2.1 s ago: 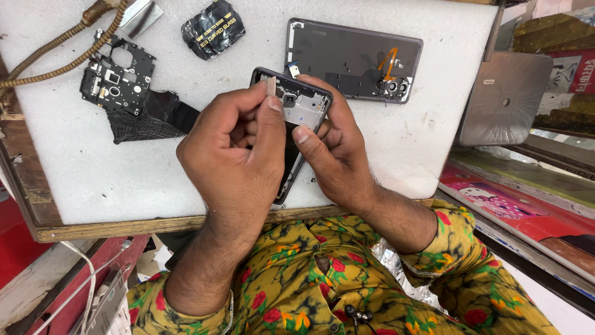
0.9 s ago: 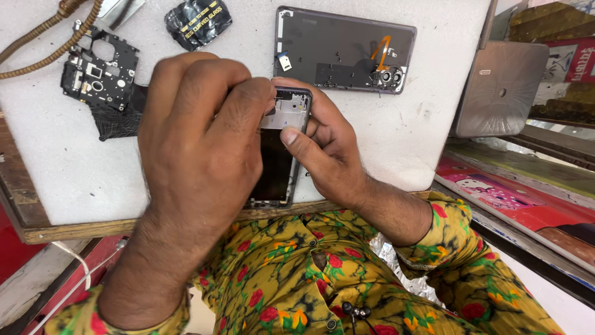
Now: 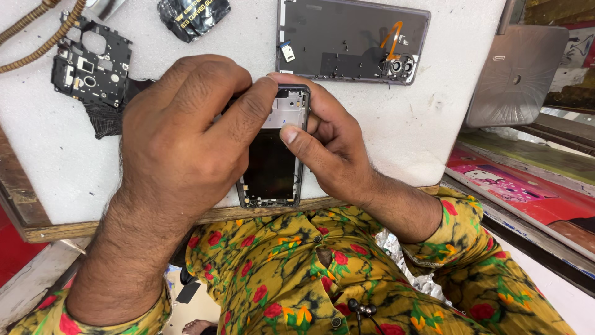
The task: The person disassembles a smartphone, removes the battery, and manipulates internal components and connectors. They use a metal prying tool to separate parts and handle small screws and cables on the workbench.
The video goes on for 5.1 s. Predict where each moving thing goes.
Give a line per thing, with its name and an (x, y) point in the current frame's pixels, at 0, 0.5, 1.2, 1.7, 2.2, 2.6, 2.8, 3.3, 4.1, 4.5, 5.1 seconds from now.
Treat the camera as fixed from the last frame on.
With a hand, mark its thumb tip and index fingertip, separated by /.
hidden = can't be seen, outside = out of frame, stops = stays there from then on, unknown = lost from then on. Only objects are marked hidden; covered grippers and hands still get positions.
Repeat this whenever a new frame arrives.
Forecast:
opened smartphone frame: (275, 146) (270, 148) (271, 146) (272, 145) (270, 146) (268, 147) (267, 146) (273, 148) (262, 156) (268, 175) (254, 146)
left hand: (252, 108)/(268, 79) (245, 106)/(268, 86) (253, 102)/(273, 87) (261, 96)/(275, 81) (253, 107)/(273, 84) (256, 98)/(278, 85) (263, 104)/(276, 85) (266, 112)/(276, 90) (256, 110)/(254, 95) (267, 112)/(260, 102) (247, 81)/(245, 67)
right hand: (289, 134)/(279, 79) (286, 132)/(283, 83) (287, 131)/(281, 86) (287, 132)/(282, 85) (287, 132)/(281, 82) (287, 133)/(278, 91) (286, 133)/(277, 86) (288, 134)/(281, 84) (273, 122)/(260, 97) (269, 124)/(258, 104) (263, 127)/(248, 83)

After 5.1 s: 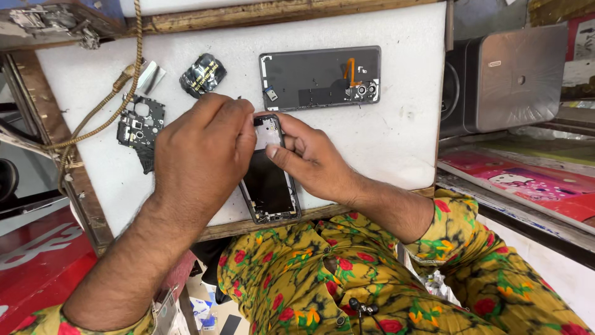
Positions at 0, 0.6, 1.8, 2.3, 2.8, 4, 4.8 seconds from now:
opened smartphone frame: (266, 168) (279, 174) (269, 168) (272, 172) (269, 170) (282, 171) (284, 170)
left hand: (251, 118)/(249, 109) (270, 127)/(262, 124) (246, 126)/(236, 119) (269, 126)/(266, 113) (262, 111)/(253, 105) (268, 136)/(264, 127) (273, 131)/(270, 123)
right hand: (271, 152)/(258, 121) (277, 153)/(267, 113) (273, 147)/(263, 111) (278, 150)/(268, 114) (276, 150)/(265, 122) (277, 151)/(262, 123) (281, 150)/(268, 117)

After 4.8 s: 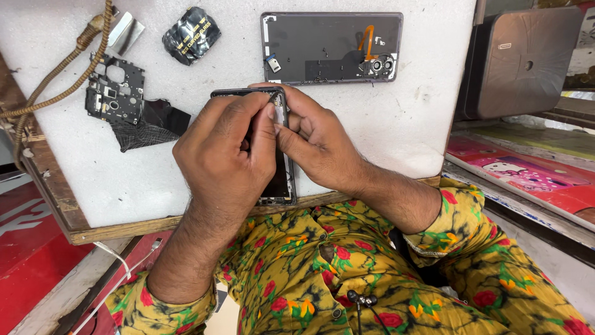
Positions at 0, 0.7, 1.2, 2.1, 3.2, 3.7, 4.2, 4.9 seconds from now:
opened smartphone frame: (277, 152) (274, 153) (278, 155) (275, 150) (271, 104) (259, 88) (262, 86) (264, 140)
left hand: (266, 106)/(262, 96) (263, 105)/(259, 97) (271, 105)/(266, 98) (260, 97)/(249, 106) (263, 100)/(257, 104) (286, 101)/(280, 102) (286, 99)/(281, 100) (219, 82)/(213, 92)
right hand: (274, 128)/(259, 88) (274, 128)/(261, 87) (274, 130)/(261, 90) (275, 131)/(263, 86) (276, 127)/(264, 83) (274, 129)/(267, 80) stops

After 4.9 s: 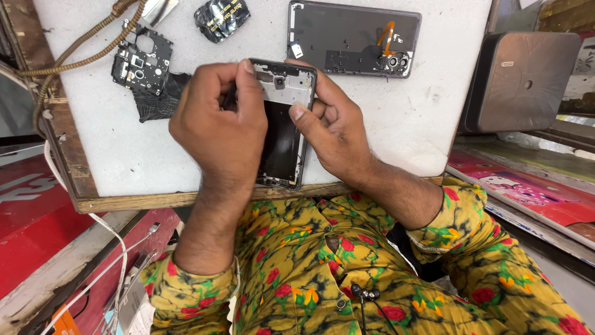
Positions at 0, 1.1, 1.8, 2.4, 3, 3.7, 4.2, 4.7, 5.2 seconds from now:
opened smartphone frame: (282, 126) (286, 126) (283, 143) (282, 139) (281, 143) (278, 144) (277, 134) (273, 127) (273, 130)
left hand: (248, 62)/(241, 72) (264, 67)/(257, 79) (211, 75)/(215, 64) (259, 81)/(257, 69) (269, 87)/(264, 81) (278, 83)/(275, 75) (259, 73)/(255, 65) (190, 79)/(187, 70) (227, 71)/(218, 75)
right hand: (297, 113)/(294, 69) (296, 110)/(295, 65) (299, 117)/(286, 70) (291, 115)/(281, 74) (288, 115)/(280, 77) (288, 109)/(280, 79) (292, 106)/(286, 70) (290, 106)/(285, 63) (288, 108)/(283, 74)

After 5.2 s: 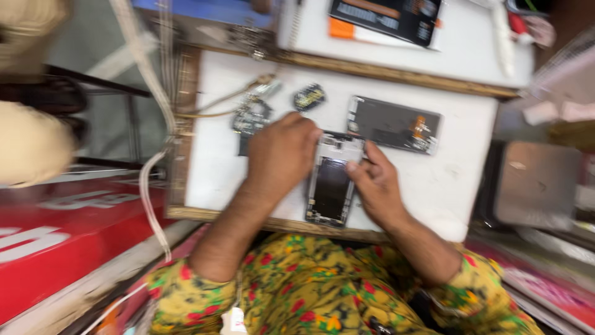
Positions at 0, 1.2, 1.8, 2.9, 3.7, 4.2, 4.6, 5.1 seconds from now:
opened smartphone frame: (334, 179) (340, 178) (339, 177) (340, 176) (342, 179) (350, 172) stops
thin metal prying blade: hidden hidden hidden hidden hidden (261, 169) (261, 147) (261, 147)
left hand: (322, 132)/(314, 134) (326, 140)/(318, 127) (326, 145)/(324, 131) (331, 134)/(326, 129) (313, 142)/(308, 142) (273, 157)/(280, 136) (292, 173)/(289, 165) (315, 168)/(367, 169)
right hand: (350, 165)/(348, 142) (356, 163)/(353, 138) (357, 165)/(353, 140) (357, 164)/(354, 141) (362, 165)/(360, 137) (374, 156)/(371, 134) (374, 151)/(370, 127) (383, 157)/(381, 117)

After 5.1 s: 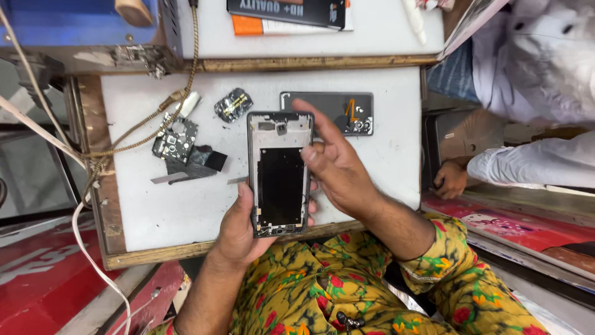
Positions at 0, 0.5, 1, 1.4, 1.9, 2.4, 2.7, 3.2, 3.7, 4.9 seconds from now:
opened smartphone frame: (281, 174) (264, 163) (266, 161) (280, 166) (276, 163) (274, 159) (281, 156) (211, 142) (227, 145) (213, 138)
left hand: (239, 182)/(299, 166) (228, 185)/(288, 159) (236, 187)/(287, 163) (249, 194)/(287, 162) (250, 193)/(277, 158) (262, 202)/(271, 158) (278, 212)/(273, 163) (179, 183)/(235, 132) (199, 189)/(253, 137) (197, 191)/(231, 129)
right hand: (307, 154)/(300, 108) (305, 200)/(301, 154) (311, 187)/(301, 155) (314, 170)/(298, 163) (309, 179)/(295, 148) (298, 190)/(303, 163) (304, 181)/(307, 176) (324, 186)/(324, 175) (290, 218)/(282, 205) (282, 219)/(282, 206)

